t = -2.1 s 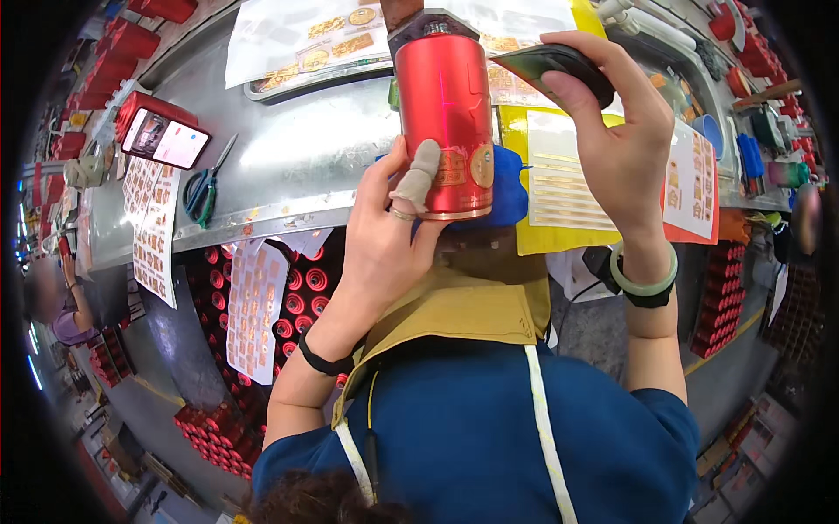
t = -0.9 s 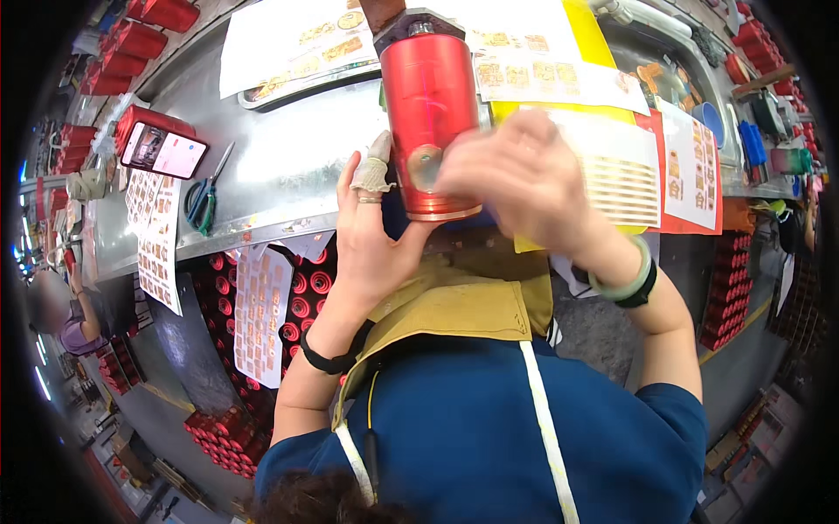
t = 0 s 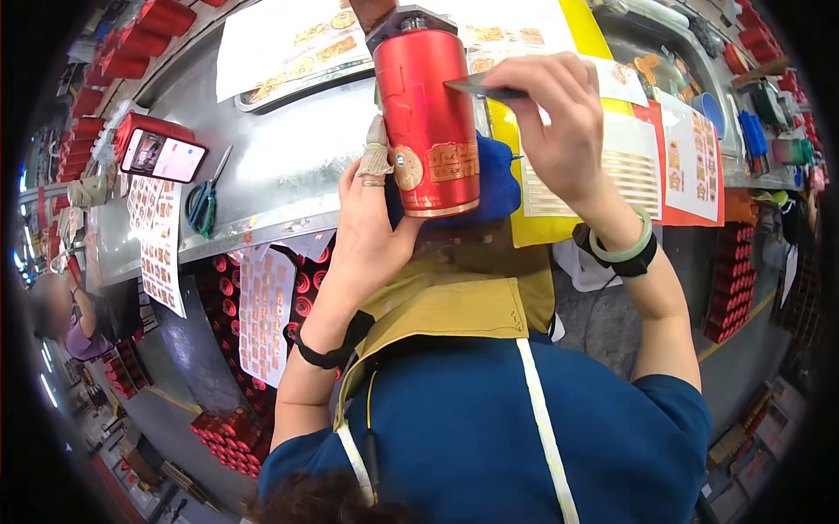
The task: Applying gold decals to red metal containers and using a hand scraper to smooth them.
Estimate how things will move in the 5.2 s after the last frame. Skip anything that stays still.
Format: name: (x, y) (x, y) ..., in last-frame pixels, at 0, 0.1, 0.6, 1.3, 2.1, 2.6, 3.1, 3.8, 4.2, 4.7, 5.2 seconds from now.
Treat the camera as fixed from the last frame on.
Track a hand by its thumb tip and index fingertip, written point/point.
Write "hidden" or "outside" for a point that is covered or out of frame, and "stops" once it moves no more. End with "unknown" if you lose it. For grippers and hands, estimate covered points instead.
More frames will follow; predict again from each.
dark hand scraper: (482, 88) (445, 208) (474, 74) hidden hidden hidden hidden (486, 64) (491, 54) stops
gold decal with two large characters: hidden hidden hidden hidden hidden (621, 57) (516, 70) (436, 104) (434, 101) stops
left hand: (418, 207)/(388, 127) (441, 200)/(382, 114) (452, 201)/(395, 126) (447, 208)/(377, 123) (439, 205)/(382, 126) (436, 206)/(388, 119) (453, 204)/(385, 106) (442, 144)/(388, 82) (442, 129)/(402, 81) (440, 123)/(406, 84) (440, 124)/(397, 78)
right hand: (513, 90)/(496, 80) (484, 196)/(464, 193) (478, 106)/(471, 88) (598, 123)/(609, 120) (670, 78)/(674, 75) (617, 40)/(624, 38) (541, 65)/(533, 45) (442, 71)/(438, 51) (437, 58)/(432, 44) stops

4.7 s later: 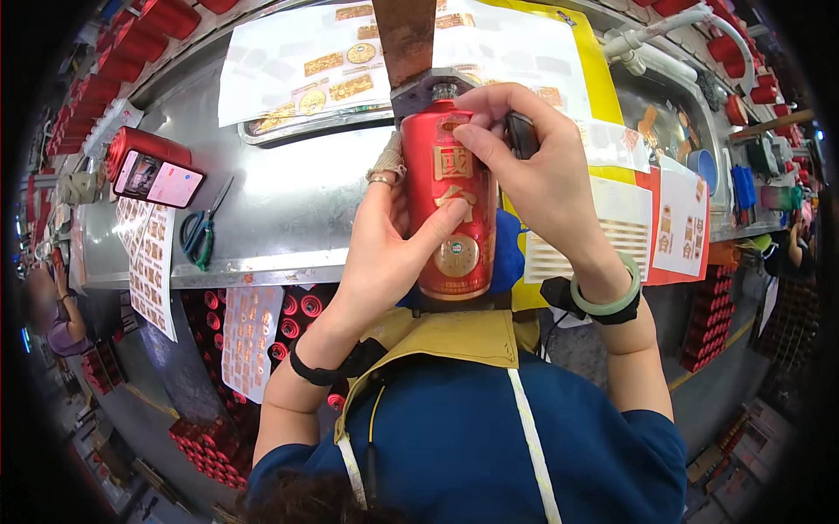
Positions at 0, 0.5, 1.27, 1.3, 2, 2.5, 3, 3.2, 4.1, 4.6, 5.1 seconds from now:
dark hand scraper: (520, 135) (523, 134) (529, 163) (528, 163) (528, 143) (463, 70) (524, 156) (519, 187) (520, 187) (524, 193) (521, 181)
left hand: (463, 205)/(427, 148) (464, 207)/(418, 139) (433, 154)/(410, 111) (433, 154)/(410, 111) (446, 163)/(411, 114) (457, 173)/(416, 118) (441, 166)/(422, 126) (428, 166)/(419, 127) (449, 199)/(417, 134) (436, 194)/(415, 140) (443, 196)/(418, 142)
right hand: (463, 133)/(461, 109) (467, 132)/(465, 110) (466, 158)/(480, 115) (466, 158)/(479, 115) (514, 123)/(513, 88) (501, 92)/(450, 68) (505, 148)/(495, 126) (473, 186)/(483, 146) (470, 192)/(481, 145) (470, 208)/(485, 144) (512, 174)/(510, 125)

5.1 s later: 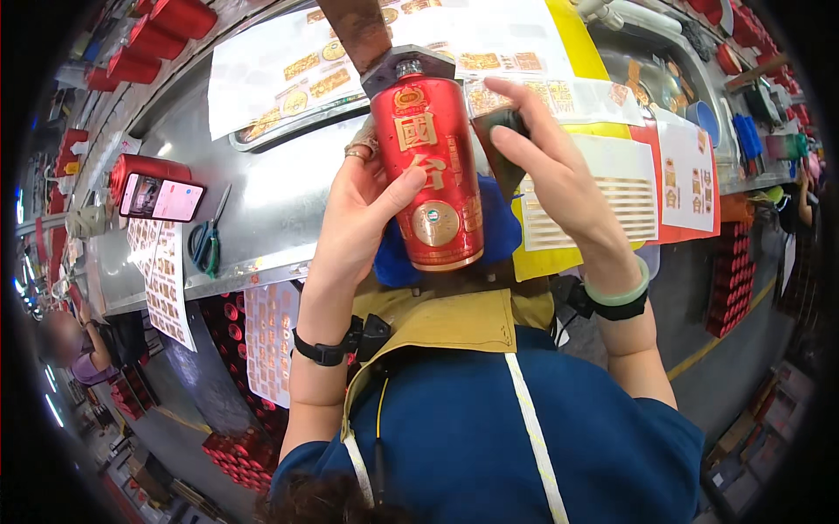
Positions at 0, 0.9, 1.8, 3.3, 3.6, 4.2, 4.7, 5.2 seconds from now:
dark hand scraper: (499, 144) hidden (502, 43) (428, 191) (431, 66) (438, 180) (441, 261) (514, 108)
gold decal with two large characters: (419, 145) (427, 145) (426, 120) (440, 140) (433, 141) (455, 135) (434, 143) (420, 147)
left hand: (420, 170)/(395, 124) (338, 136)/(405, 122) (464, 181)/(440, 104) (439, 248)/(382, 170) (434, 244)/(374, 170) (445, 245)/(391, 184) (434, 246)/(382, 181) (457, 252)/(395, 137)
right hand: (486, 137)/(480, 91) (458, 220)/(434, 216) (498, 43)/(491, 10) (470, 189)/(440, 196) (465, 81)/(437, 73) (446, 252)/(406, 246) (475, 239)/(448, 243) (521, 92)/(516, 59)

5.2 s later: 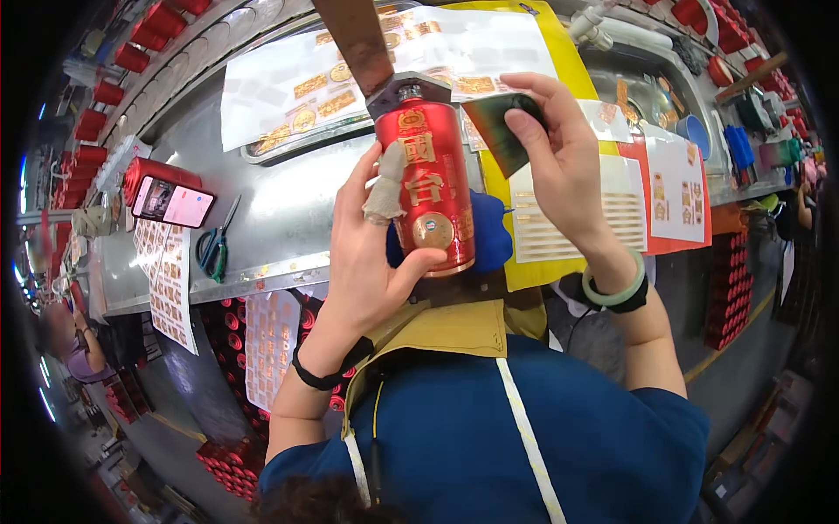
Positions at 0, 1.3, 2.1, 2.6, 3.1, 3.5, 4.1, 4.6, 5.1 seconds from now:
dark hand scraper: (505, 128) (496, 183) (498, 141) (492, 149) (488, 146) (495, 152) (490, 148) stops
left hand: (453, 260)/(399, 153) (444, 266)/(399, 175) (454, 272)/(401, 179) (428, 182)/(383, 124) (433, 183)/(385, 122) (420, 179)/(385, 123) (417, 174)/(395, 125) (429, 171)/(399, 125) (398, 162)/(400, 131)
right hand: (512, 113)/(507, 83) (453, 197)/(456, 176) (458, 142)/(459, 136) (452, 161)/(454, 141) (441, 155)/(450, 143) (453, 159)/(452, 144) (444, 162)/(452, 141) (444, 164)/(456, 145) (444, 164)/(459, 144)

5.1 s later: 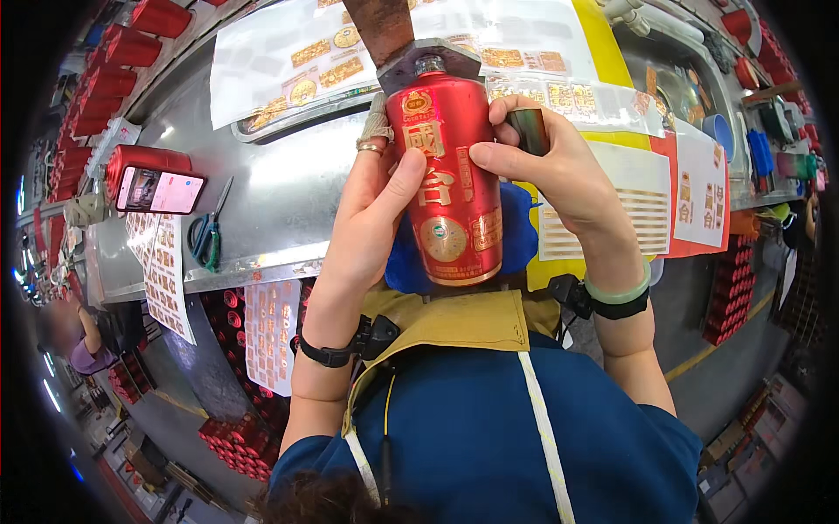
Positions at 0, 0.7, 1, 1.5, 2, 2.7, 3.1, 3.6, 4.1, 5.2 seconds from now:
dark hand scraper: (528, 132) (527, 132) (526, 143) (513, 152) (516, 151) (538, 142) (524, 72) (583, 108) (479, 116) (423, 323)
left hand: (415, 150)/(414, 109) (426, 153)/(412, 110) (438, 157)/(411, 107) (441, 158)/(413, 103) unknown
right hand: (470, 154)/(485, 128) (469, 158)/(486, 127) (498, 137)/(507, 114) (473, 152)/(502, 123) (473, 152)/(502, 124) (539, 128)/(535, 107) (535, 81)/(519, 61) (579, 110)/(583, 77) (530, 123)/(513, 102) (464, 280)/(443, 283)

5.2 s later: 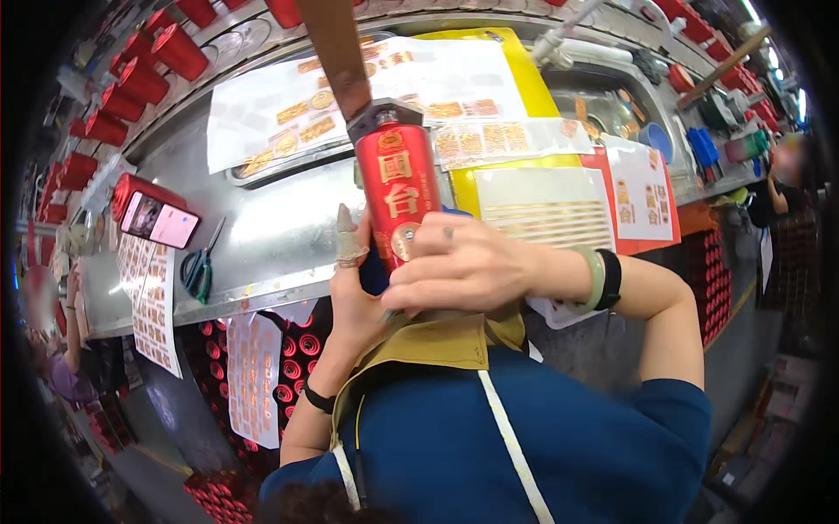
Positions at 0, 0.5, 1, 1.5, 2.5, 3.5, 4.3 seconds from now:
dark hand scraper: (391, 314) (576, 157) hidden hidden (444, 152) (460, 146) (457, 146)
left hand: (414, 277)/(370, 208) (429, 259)/(357, 195) (427, 269)/(381, 196) (430, 274)/(379, 199) (416, 215)/(370, 158) (407, 193)/(374, 156) (417, 202)/(378, 161)
right hand: (423, 278)/(405, 277) (521, 158)/(543, 139) (567, 125)/(576, 133) (564, 104)/(571, 102) (407, 163)/(399, 147) (406, 143)/(427, 122) (399, 155)/(425, 125)

